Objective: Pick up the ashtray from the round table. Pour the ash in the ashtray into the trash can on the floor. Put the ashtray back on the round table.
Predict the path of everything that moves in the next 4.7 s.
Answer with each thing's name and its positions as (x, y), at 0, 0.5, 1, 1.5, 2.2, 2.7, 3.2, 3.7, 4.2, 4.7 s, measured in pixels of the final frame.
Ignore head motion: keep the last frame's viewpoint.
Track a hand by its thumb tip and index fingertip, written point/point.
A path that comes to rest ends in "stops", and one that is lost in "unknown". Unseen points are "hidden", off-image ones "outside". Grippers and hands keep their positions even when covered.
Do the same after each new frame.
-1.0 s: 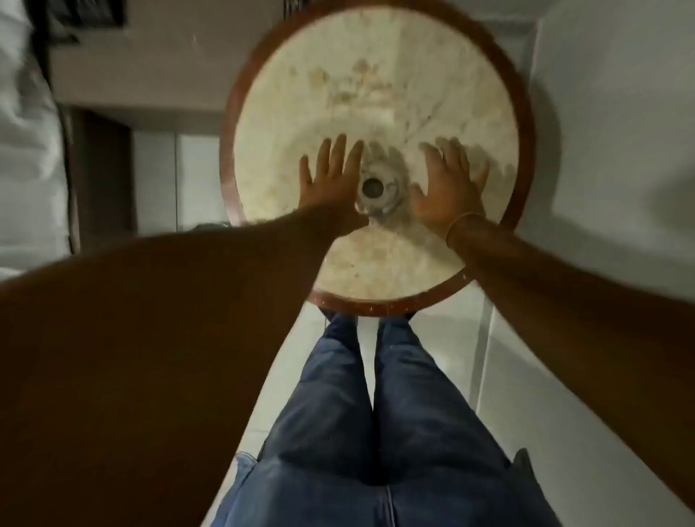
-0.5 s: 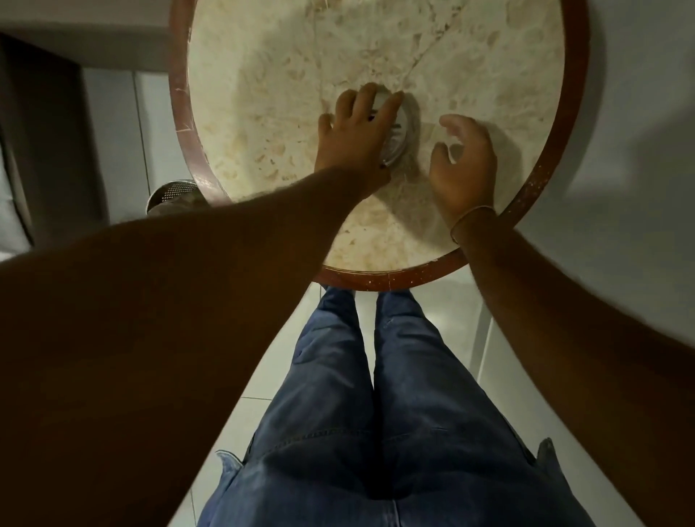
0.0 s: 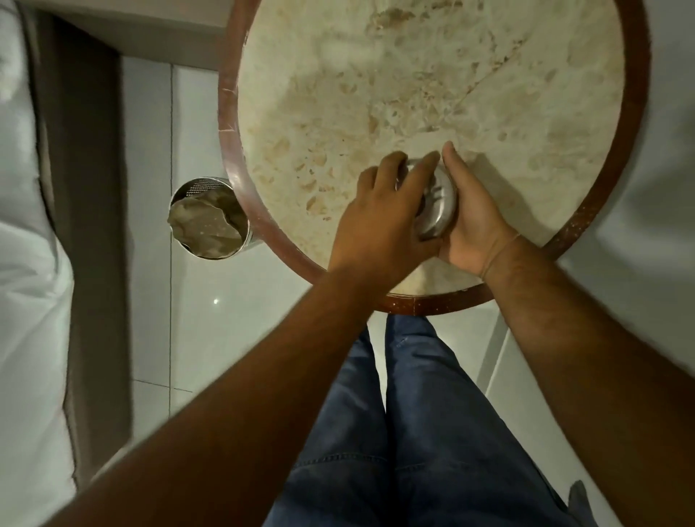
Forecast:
steel ashtray lid with center hole: (420, 200) (251, 280) (215, 349) (206, 369) (198, 352) (164, 334) (127, 325) (169, 237) (364, 186) (426, 147)
round steel ashtray bowl: (427, 203) (304, 218) (71, 218) (90, 261) (150, 255) (74, 245) (145, 239) (227, 226) (372, 188) (427, 151)
left hand: (440, 238)/(422, 153) (300, 290)/(236, 232) (248, 347)/(188, 318) (226, 357)/(181, 353) (218, 340)/(178, 335) (179, 319)/(148, 320) (148, 311)/(111, 308) (217, 252)/(153, 192) (407, 230)/(368, 121) (442, 184)/(436, 102)
right hand: (442, 145)/(392, 172) (314, 170)/(276, 196) (50, 215)/(75, 182) (88, 279)/(78, 226) (129, 271)/(130, 218) (67, 265)/(67, 211) (118, 210)/(151, 226) (205, 189)/(216, 204) (401, 145)/(360, 169) (543, 206)/(509, 211)

